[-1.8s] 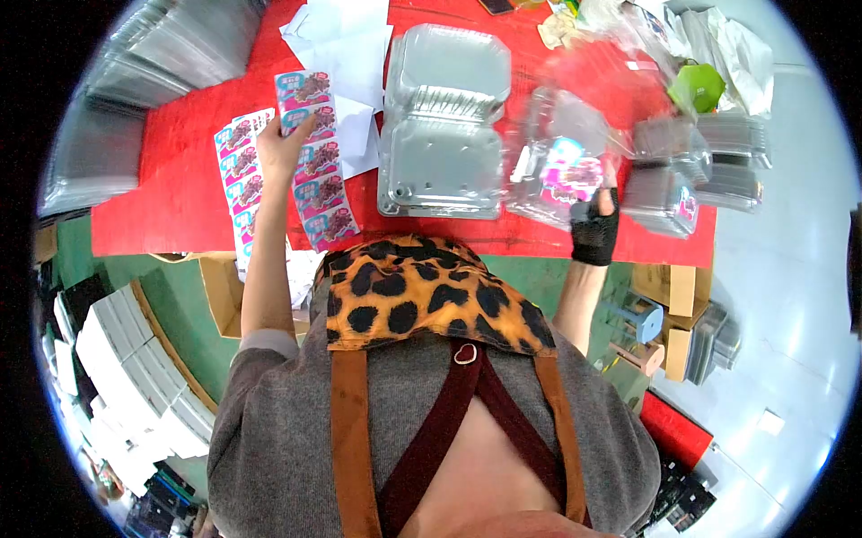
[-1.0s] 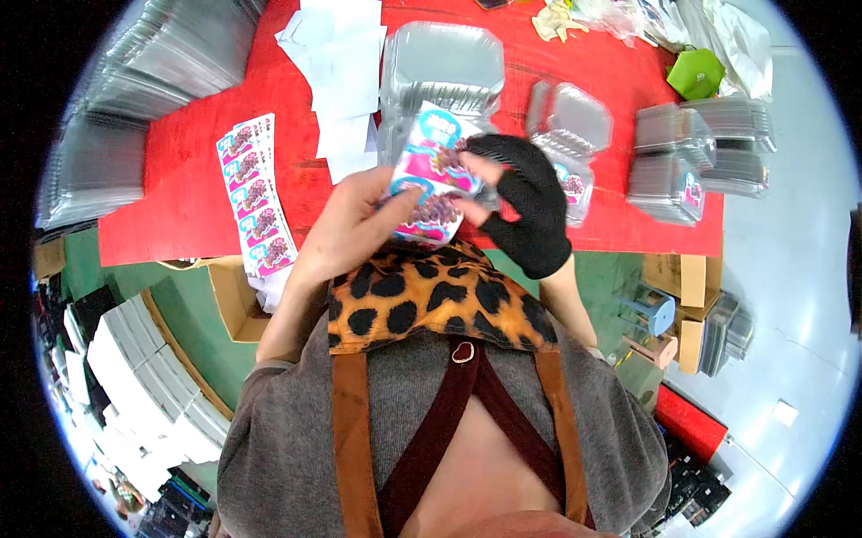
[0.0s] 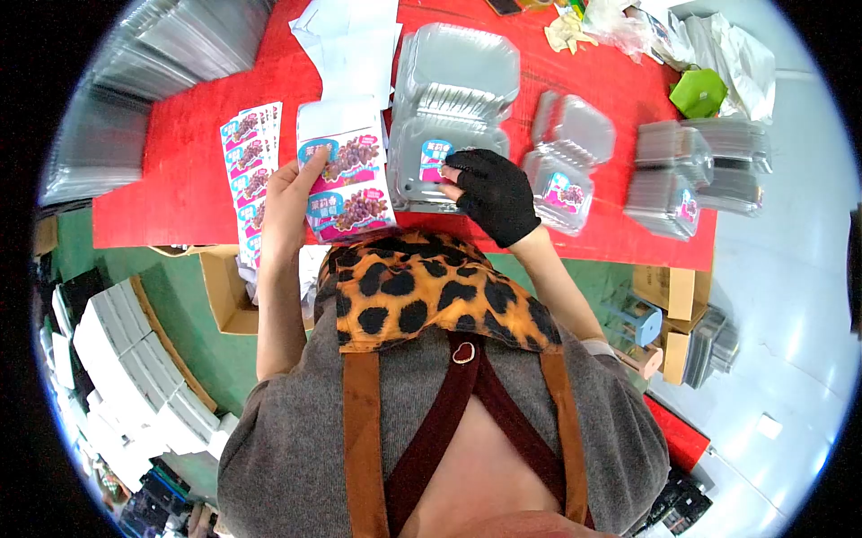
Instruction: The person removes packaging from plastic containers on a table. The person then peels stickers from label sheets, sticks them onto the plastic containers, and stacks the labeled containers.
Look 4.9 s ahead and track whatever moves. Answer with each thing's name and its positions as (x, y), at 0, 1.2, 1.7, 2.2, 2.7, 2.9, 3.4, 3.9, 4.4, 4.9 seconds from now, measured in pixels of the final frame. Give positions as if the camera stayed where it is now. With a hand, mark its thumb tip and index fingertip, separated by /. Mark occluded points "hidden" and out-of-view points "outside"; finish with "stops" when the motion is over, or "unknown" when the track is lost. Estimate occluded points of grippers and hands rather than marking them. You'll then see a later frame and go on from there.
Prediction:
grape label sheet: (343, 172) (360, 174) (352, 166) (401, 154) (423, 179) (422, 179) (343, 174) (337, 171) (349, 174) (349, 167)
clear plastic clamshell container: (454, 116) (472, 117) (576, 135) (567, 163) stops
grape sticker: (444, 160) (471, 142) (558, 164) (568, 196) stops
grape sticker: (342, 157) (348, 119) (337, 114) (400, 122) (428, 184) (429, 191) (511, 149) (446, 158) (451, 158) (461, 140)
grape sticker: (350, 210) (355, 160) (349, 160) (403, 176) (375, 173) (365, 173) (341, 171) (334, 157) (337, 134) (342, 122)
grape sticker: hidden (370, 205) (363, 204) hidden hidden hidden (341, 217) (344, 204) (354, 175) (349, 164)
grape sticker: hidden (388, 235) (376, 234) hidden hidden hidden (335, 245) (358, 239) (367, 218) (357, 213)
left hand: (320, 152)/(335, 159) (333, 156)/(338, 141) (330, 156)/(337, 143) (387, 172)/(394, 160) (421, 217)/(423, 212) (423, 220)/(420, 216) (330, 165)/(337, 166) (315, 155)/(326, 162) (338, 161)/(337, 146) (330, 153)/(338, 141)
right hand: (446, 187)/(450, 173) (534, 166)/(506, 153) (589, 187)/(584, 158) (598, 200)/(607, 197) (451, 215)/(451, 191) (452, 221)/(452, 199) (514, 164)/(516, 154) (445, 191)/(445, 173) (499, 177)/(513, 158) (531, 178)/(517, 172)

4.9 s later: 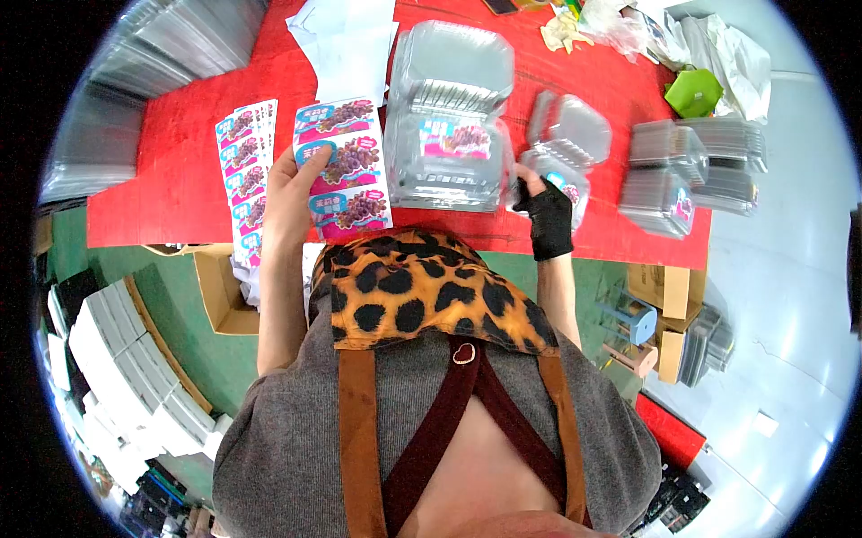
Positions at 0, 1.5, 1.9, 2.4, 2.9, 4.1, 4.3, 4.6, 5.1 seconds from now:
grape label sheet: (342, 164) (432, 165) (426, 165) (423, 169) (427, 167) (362, 161) (308, 125) (329, 172) (334, 176)
clear plastic clamshell container: (451, 110) (563, 166) stops
grape sticker: (455, 137) hidden (560, 199) stops
grape sticker: (335, 118) (436, 155) (426, 179) (421, 192) (425, 195) (560, 122) (468, 151) (444, 157) (442, 159)
grape sticker: (342, 161) (431, 205) hidden hidden hidden (365, 178) (317, 154) (330, 159) (331, 157)
left hand: (323, 150)/(331, 138) (412, 199)/(417, 188) (418, 224)/(426, 217) (419, 232)/(401, 232) (416, 233)/(416, 231) (341, 167)/(349, 166) (284, 149)/(294, 141) (293, 153)/(304, 145) (293, 146)/(309, 148)
right hand: (525, 176)/(511, 170) (519, 187)/(528, 163) (438, 222)/(435, 198) (433, 233)/(432, 215) (440, 229)/(439, 216) (550, 150)/(548, 144) (480, 178)/(483, 162) (446, 181)/(447, 166) (449, 186)/(460, 151)

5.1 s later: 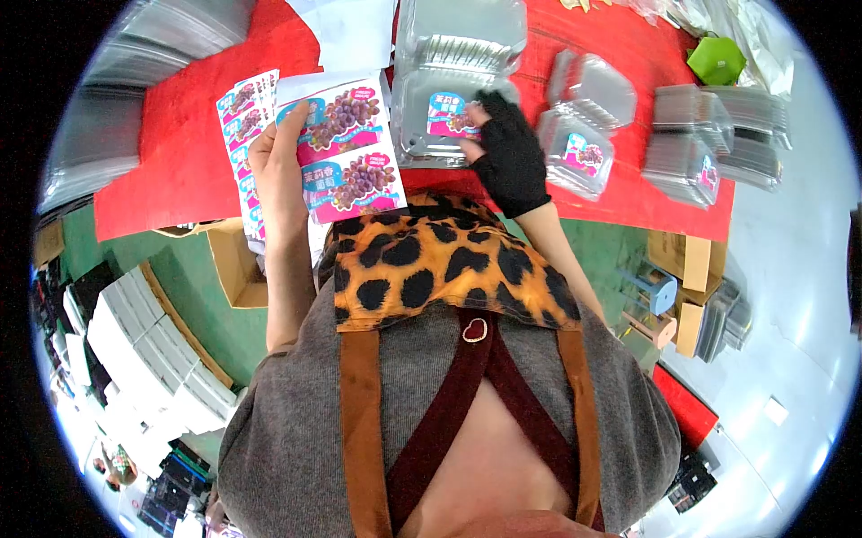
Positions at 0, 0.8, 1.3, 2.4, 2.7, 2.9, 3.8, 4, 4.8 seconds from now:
grape label sheet: (341, 137) (336, 106) (325, 90) (420, 108) (424, 118) (401, 117) (350, 96) (346, 92) (334, 95)
clear plastic clamshell container: (459, 70) (463, 65) (463, 69) (588, 123) stops
grape sticker: (458, 114) (472, 88) (464, 109) (584, 155) stops
grape sticker: (337, 117) (311, 83) (297, 76) (424, 87) (434, 134) (440, 158) (446, 115) (460, 115) (468, 91)
grape sticker: (350, 182) (361, 117) (350, 95) (431, 142) (413, 137) (402, 134) (355, 125) (351, 118) (337, 98)
left hand: (294, 109)/(312, 110) (293, 107)/(302, 96) (303, 105)/(304, 92) (414, 142)/(422, 125) (433, 171)/(430, 168) (419, 176)/(418, 173) (336, 114)/(339, 110) (327, 114)/(336, 128) (300, 107)/(326, 133)
right hand: (467, 144)/(477, 107) (557, 129)/(535, 125) (511, 133)/(511, 103) (594, 139)/(610, 125) (467, 171)/(460, 132) (463, 171)/(455, 145) (457, 138)/(457, 125) (506, 128)/(511, 125) (548, 111)/(510, 113)

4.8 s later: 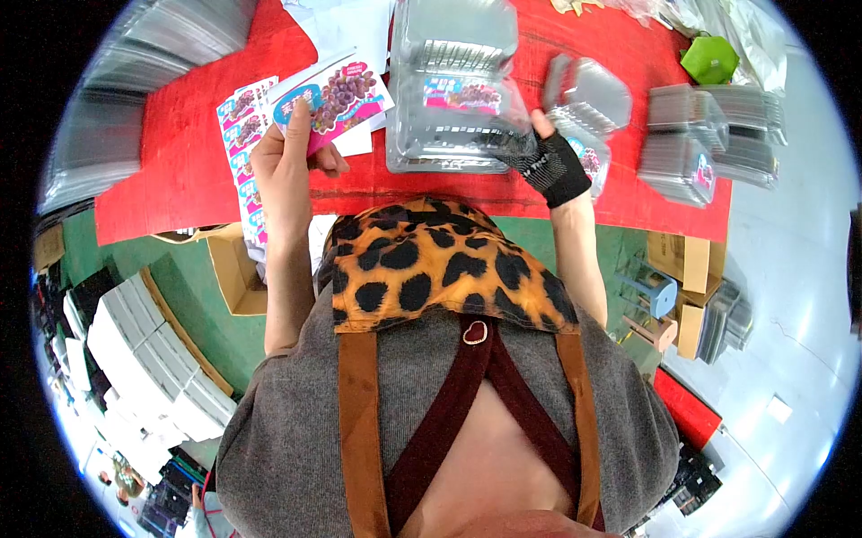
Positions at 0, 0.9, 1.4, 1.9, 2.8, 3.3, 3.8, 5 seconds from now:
grape label sheet: (330, 97) (334, 69) (401, 86) (408, 106) (406, 111) (401, 125) (345, 95) (311, 87)
clear plastic clamshell container: (457, 70) (594, 122) (581, 124) stops
grape sticker: (462, 93) (607, 152) (578, 156) stops
grape sticker: (333, 100) (342, 81) (406, 91) (432, 121) (449, 140) (450, 141) (476, 96) (452, 117)
left hand: (297, 108)/(322, 134) (331, 114)/(338, 114) (377, 132)/(386, 142) (424, 159)/(431, 156) (419, 169)/(422, 164) (426, 157)/(427, 174) (313, 114)/(338, 120) (292, 95)/(285, 95)
right hand: (541, 111)/(503, 114) (637, 172)/(628, 161) (594, 146)/(609, 133) (446, 165)/(448, 145) (470, 146)/(470, 140) (456, 146)/(455, 138) (499, 119)/(498, 106) (472, 142)/(489, 107)

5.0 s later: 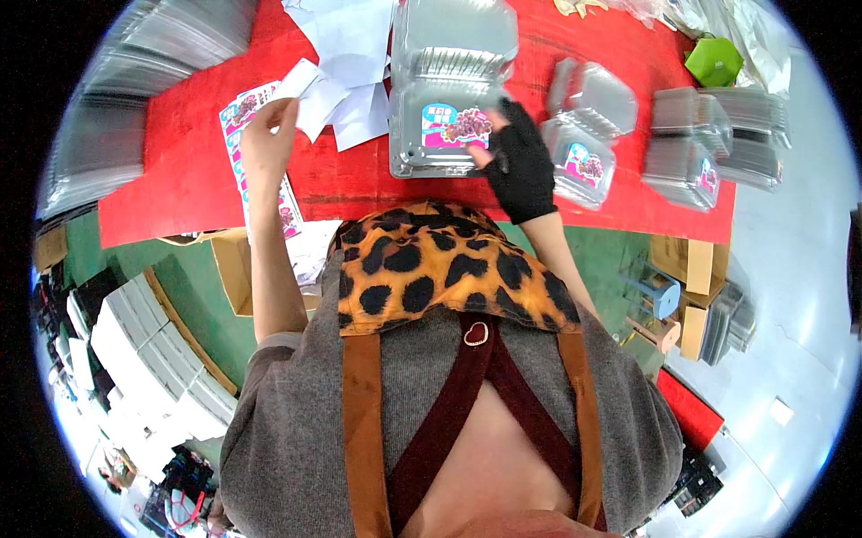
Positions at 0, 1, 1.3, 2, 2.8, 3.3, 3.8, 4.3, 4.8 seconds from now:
grape label sheet: (312, 97) (292, 80) stops
grape label sheet: (242, 148) (261, 165) (266, 164) (259, 122) (443, 162) (369, 156) (336, 150) (348, 146) (347, 147)
clear plastic clamshell container: (454, 78) (458, 71) (457, 76) (607, 113) (592, 132) stops
grape sticker: (455, 126) (464, 91) (458, 110) (608, 154) (588, 167) stops
grape sticker: hidden (231, 124) (221, 132) (213, 98) (437, 138) (513, 101) (441, 123) (454, 123) (463, 88)
grape sticker: hidden (244, 143) (243, 148) (248, 114) (317, 144) (370, 169) (326, 128) (336, 108) (328, 105)
left hand: (294, 103)/(287, 102) (253, 146)/(211, 156) (235, 160)/(209, 166) (226, 124)/(233, 122) (437, 170)/(437, 169) (359, 158)/(364, 148) (304, 125)/(317, 124) (329, 131)/(338, 128) (319, 124)/(330, 124)
right hand: (475, 151)/(492, 116) (560, 129)/(535, 121) (512, 121)/(497, 107) (633, 166)/(623, 152) (467, 174)/(461, 140) (518, 124)/(520, 112) (456, 142)/(455, 131) (522, 144)/(520, 137) (540, 118)/(503, 114)

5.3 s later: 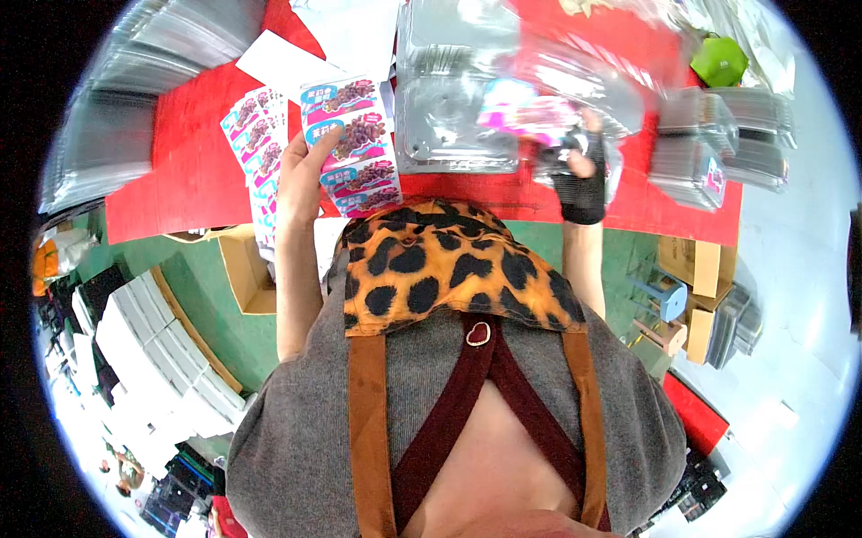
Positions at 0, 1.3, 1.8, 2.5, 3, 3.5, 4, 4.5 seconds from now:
grape label sheet: (350, 145) (403, 167) (340, 143) (356, 156) (355, 160) (353, 145) (360, 131) (434, 133)
clear plastic clamshell container: (552, 87) (595, 132) (595, 132) (595, 132) (595, 132) (595, 132) hidden hidden
clear plastic clamshell container: (451, 77) (451, 77) (451, 77) (451, 77) (460, 72) (460, 75) (603, 131) (606, 125)
grape sticker: (525, 113) (595, 165) (595, 165) (595, 165) (595, 165) (595, 165) hidden hidden
grape sticker: (339, 98) (457, 142) (450, 118) (461, 118) (466, 94) (454, 123) (600, 164) hidden
left hand: (333, 130)/(341, 122) (385, 173)/(398, 157) (329, 140)/(333, 140) (317, 119)/(334, 121) (314, 126)/(329, 123) (329, 130)/(334, 120) (353, 129)/(354, 115) (418, 160)/(426, 148)
right hand: (574, 147)/(575, 111) (500, 139)/(499, 129) (460, 140)/(458, 127) (526, 148)/(523, 141) (556, 132)/(534, 128) (501, 150)/(511, 112) (643, 172)/(631, 159) (544, 146)/(551, 125)

